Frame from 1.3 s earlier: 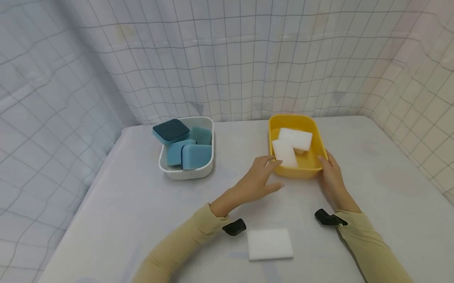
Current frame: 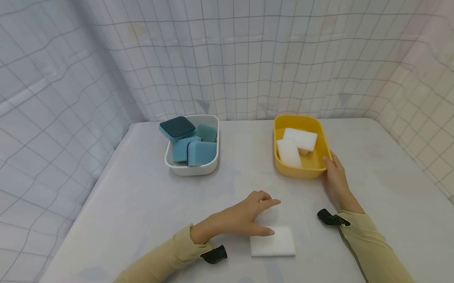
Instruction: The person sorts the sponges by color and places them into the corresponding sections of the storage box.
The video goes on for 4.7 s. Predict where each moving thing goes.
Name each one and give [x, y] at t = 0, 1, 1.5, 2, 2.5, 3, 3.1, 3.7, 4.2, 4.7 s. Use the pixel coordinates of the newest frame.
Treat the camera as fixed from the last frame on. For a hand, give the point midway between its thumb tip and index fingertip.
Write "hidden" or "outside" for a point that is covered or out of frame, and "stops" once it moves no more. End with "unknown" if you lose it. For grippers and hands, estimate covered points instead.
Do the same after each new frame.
white rectangular sponge: [273, 241] [274, 240] [279, 225] [281, 209] [284, 192] [290, 178] [290, 177] [300, 163] [302, 156] [302, 157]
left hand: [268, 218] [263, 241] [266, 225] [269, 208] [271, 192] [276, 179] [277, 177] [286, 164] [289, 157] [292, 156]

